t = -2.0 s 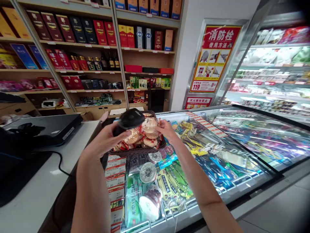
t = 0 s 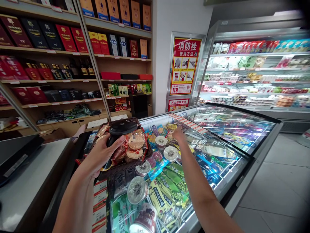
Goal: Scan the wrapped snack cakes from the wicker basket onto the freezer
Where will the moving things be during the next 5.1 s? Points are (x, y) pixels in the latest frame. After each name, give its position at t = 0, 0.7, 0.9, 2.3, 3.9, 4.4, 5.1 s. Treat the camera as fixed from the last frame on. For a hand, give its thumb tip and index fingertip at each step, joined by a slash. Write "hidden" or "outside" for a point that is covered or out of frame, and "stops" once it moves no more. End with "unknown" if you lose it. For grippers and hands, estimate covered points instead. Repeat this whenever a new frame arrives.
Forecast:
black handheld barcode scanner: (121, 129) (124, 130) (125, 131) (121, 132) (127, 132) (124, 131) (127, 130)
wrapped round snack cake: (171, 127) (175, 135) (175, 135) hidden hidden hidden hidden
wrapped round snack cake: (136, 141) (137, 140) (136, 140) (176, 127) hidden hidden hidden
wrapped round snack cake: hidden hidden hidden (138, 140) (177, 130) (180, 134) hidden
wrapped round snack cake: (135, 153) (135, 153) (135, 153) (135, 153) (135, 153) (135, 152) (154, 125)
right hand: (171, 131)/(174, 126) (135, 143)/(145, 136) (132, 147)/(143, 135) (172, 127)/(176, 125) (179, 129)/(183, 124) (131, 164)/(134, 146) (150, 130)/(152, 122)

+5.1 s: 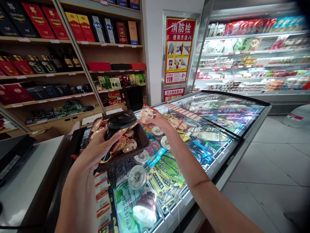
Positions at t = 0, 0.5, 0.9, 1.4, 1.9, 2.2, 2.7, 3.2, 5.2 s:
black handheld barcode scanner: (120, 122) (130, 121) (95, 120) (98, 121) (115, 122) (120, 122) (102, 122) (97, 123) (103, 122)
wrapped round snack cake: (147, 115) (147, 115) (159, 123) (154, 125) hidden hidden hidden hidden hidden
wrapped round snack cake: hidden hidden hidden (113, 142) (138, 121) (142, 119) (161, 121) (155, 125) hidden
wrapped round snack cake: hidden hidden hidden hidden hidden hidden (108, 144) (108, 145) (153, 133)
left hand: (125, 130)/(118, 140) (135, 130)/(129, 137) (105, 127)/(98, 136) (107, 128)/(99, 138) (122, 131)/(114, 138) (126, 131)/(118, 138) (111, 129)/(104, 138) (107, 129)/(99, 140) (111, 129)/(104, 137)
right hand: (144, 122)/(147, 113) (143, 122)/(146, 114) (157, 117)/(160, 117) (112, 149)/(118, 139) (144, 119)/(145, 118) (146, 116)/(148, 115) (164, 121)/(167, 115) (117, 144)/(119, 138) (127, 136)/(131, 137)

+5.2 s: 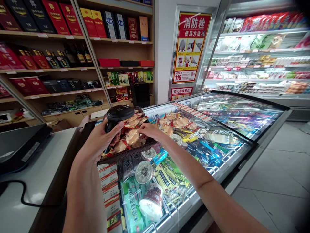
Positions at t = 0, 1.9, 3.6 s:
black handheld barcode scanner: (118, 115) (125, 115) (98, 119)
wrapped round snack cake: (133, 137) (149, 113) hidden
left hand: (126, 123)/(118, 130) (132, 124)/(125, 129) (107, 126)/(101, 136)
right hand: (137, 131)/(140, 132) (147, 116)/(148, 116) (99, 152)/(108, 146)

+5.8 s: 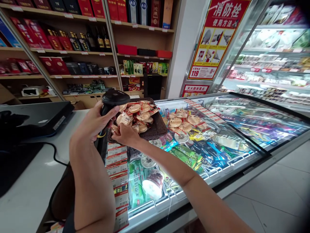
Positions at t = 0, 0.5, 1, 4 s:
black handheld barcode scanner: (114, 100) (131, 103) (151, 107) (119, 103)
wrapped round snack cake: (124, 120) (141, 117) (171, 112) hidden
left hand: (123, 111)/(114, 115) (138, 112)/(130, 116) (153, 116)/(146, 120) (128, 110)/(119, 117)
right hand: (112, 135)/(118, 128) (143, 119)/(143, 116) (176, 114)/(177, 111) (165, 111)/(165, 114)

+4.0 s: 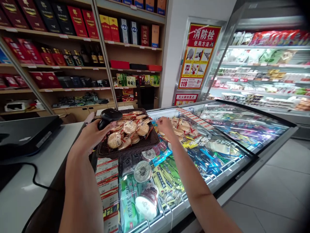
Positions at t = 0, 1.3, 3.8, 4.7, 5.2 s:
black handheld barcode scanner: (109, 116) (125, 117) hidden (147, 119) (131, 115)
wrapped round snack cake: (115, 140) (139, 134) hidden hidden hidden
wrapped round snack cake: hidden hidden (138, 129) (174, 116) hidden
left hand: (119, 124)/(109, 130) (132, 125)/(124, 128) unknown
right hand: (157, 122)/(158, 124) (136, 145)/(138, 132) (145, 125)/(145, 128) (183, 115)/(183, 115) unknown

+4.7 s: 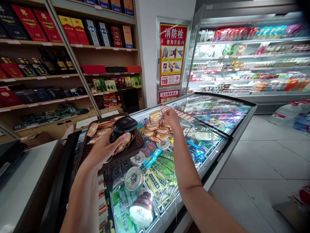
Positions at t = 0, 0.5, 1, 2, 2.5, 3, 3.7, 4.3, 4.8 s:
black handheld barcode scanner: (123, 127) (104, 126) (116, 127) (136, 128) (136, 127) (93, 131) (89, 133) (117, 129) (133, 129)
wrapped round snack cake: hidden (123, 138) (116, 142) (161, 122) (164, 125) (147, 128) hidden hidden hidden
wrapped round snack cake: hidden hidden hidden hidden hidden (106, 156) (107, 153) (148, 127) (154, 124)
left hand: (129, 135)/(122, 141) (113, 134)/(104, 141) unknown

